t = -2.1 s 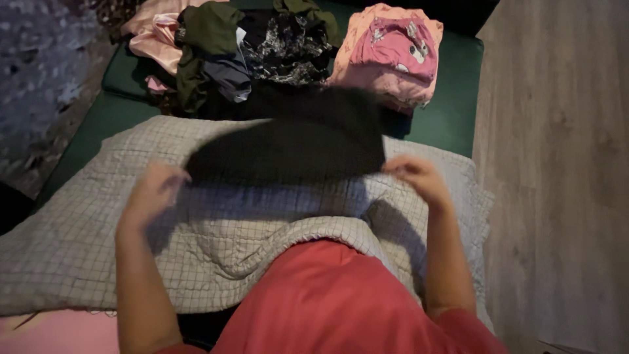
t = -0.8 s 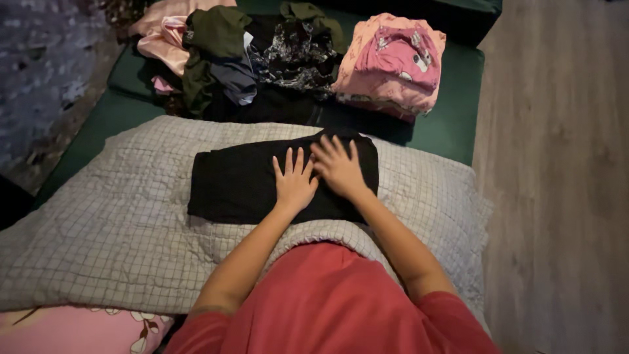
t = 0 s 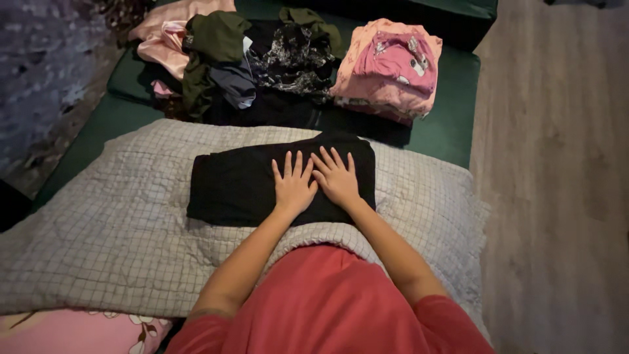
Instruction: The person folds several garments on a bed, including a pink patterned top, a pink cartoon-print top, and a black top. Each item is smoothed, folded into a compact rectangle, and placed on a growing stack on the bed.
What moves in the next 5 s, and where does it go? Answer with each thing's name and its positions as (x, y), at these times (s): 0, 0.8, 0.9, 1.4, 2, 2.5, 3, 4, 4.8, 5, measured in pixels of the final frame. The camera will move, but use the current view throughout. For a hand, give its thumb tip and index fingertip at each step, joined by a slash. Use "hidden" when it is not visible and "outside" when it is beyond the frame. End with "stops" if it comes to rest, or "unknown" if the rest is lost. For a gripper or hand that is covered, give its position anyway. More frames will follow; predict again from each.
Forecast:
left hand: (317, 182)/(310, 158) (317, 181)/(309, 160) (321, 172)/(315, 156) (334, 130)/(340, 126) (330, 179)/(332, 169) (323, 176)/(317, 154) (249, 165)/(240, 148) (316, 220)/(299, 178) (327, 200)/(317, 171) (280, 194)/(263, 169)
right hand: (316, 172)/(315, 153) (365, 136)/(367, 140) (366, 137)/(368, 141) (363, 148)/(362, 138) (371, 162)/(368, 158) (337, 168)/(338, 151) stops

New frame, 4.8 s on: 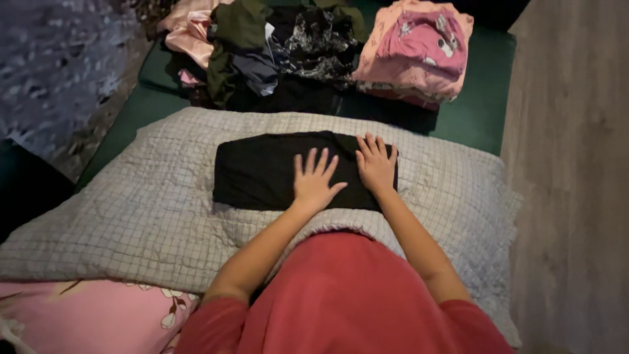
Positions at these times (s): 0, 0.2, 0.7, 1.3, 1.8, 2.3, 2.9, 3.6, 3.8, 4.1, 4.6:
black garment: (305, 172) (304, 171) (305, 170) (305, 170) (309, 169) (352, 168) (314, 164) stops
left hand: (345, 184)/(335, 155) (297, 177)/(282, 153) (214, 175)/(191, 162) (365, 162)/(364, 136) (365, 169)/(360, 144) (388, 149)/(382, 129) (284, 156)/(273, 131) (339, 157)/(331, 134) (308, 154)/(302, 134) (267, 150)/(254, 133) (316, 166)/(313, 145)
right hand: (358, 153)/(360, 136) (357, 153)/(359, 136) (359, 150)/(362, 133) (380, 175)/(397, 162) (396, 170)/(399, 133) (420, 155)/(427, 112) (331, 138)/(332, 121) (325, 165)/(333, 135) (323, 165)/(336, 135) stops

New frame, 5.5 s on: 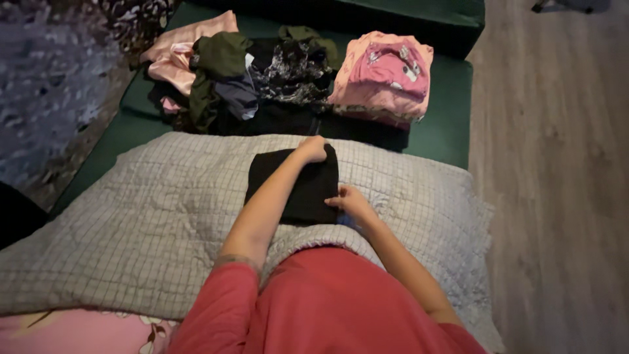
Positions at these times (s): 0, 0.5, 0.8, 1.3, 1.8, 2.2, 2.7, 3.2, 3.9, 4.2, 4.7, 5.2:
black garment: (294, 187) (320, 160) (317, 188) (311, 195) (315, 196) (323, 192) (374, 130) (398, 64) (378, 66) stops
olive green garment: (217, 63) (217, 63) (217, 63) (217, 63) (217, 63) (217, 63) (217, 63) (217, 63) (213, 69) (204, 62) (248, 163) (387, 209)
left hand: (322, 152)/(328, 145) (274, 170)/(279, 164) (277, 208)/(288, 195) (320, 228)/(303, 187) (313, 207)/(298, 178) (297, 199)/(288, 178) (320, 141)/(330, 126) (365, 99)/(364, 76) (229, 71)/(216, 54) (181, 1)/outside (331, 210)/(327, 165) (267, 209)/(272, 195)
right hand: (326, 203)/(328, 199) (346, 195)/(337, 178) (340, 201)/(335, 192) (330, 185)/(324, 167) (366, 171)/(363, 165) (340, 220)/(340, 209) (403, 150)/(402, 132) (424, 95)/(428, 96) (345, 176)/(346, 170) (343, 166)/(345, 158) (320, 165)/(311, 159) (544, 181)/(501, 173)

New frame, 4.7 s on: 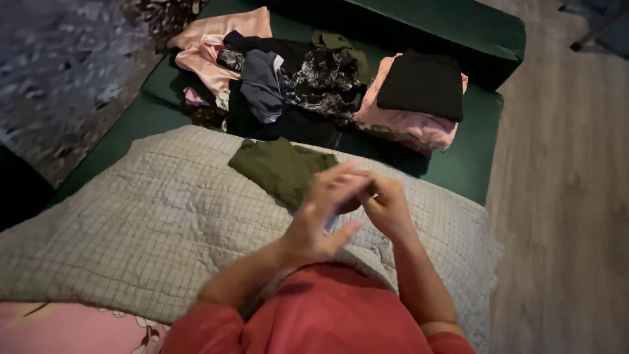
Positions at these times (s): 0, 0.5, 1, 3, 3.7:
olive green garment: (290, 172) (419, 233) (353, 136) (370, 62) (359, 112)
left hand: (367, 232)/(372, 186) (285, 211)/(292, 196) (239, 147)/(243, 132) unknown
right hand: (356, 179)/(346, 171) (598, 237)/(551, 220) (566, 190)/(537, 183) (489, 102)/(494, 90) (490, 111)/(484, 95)

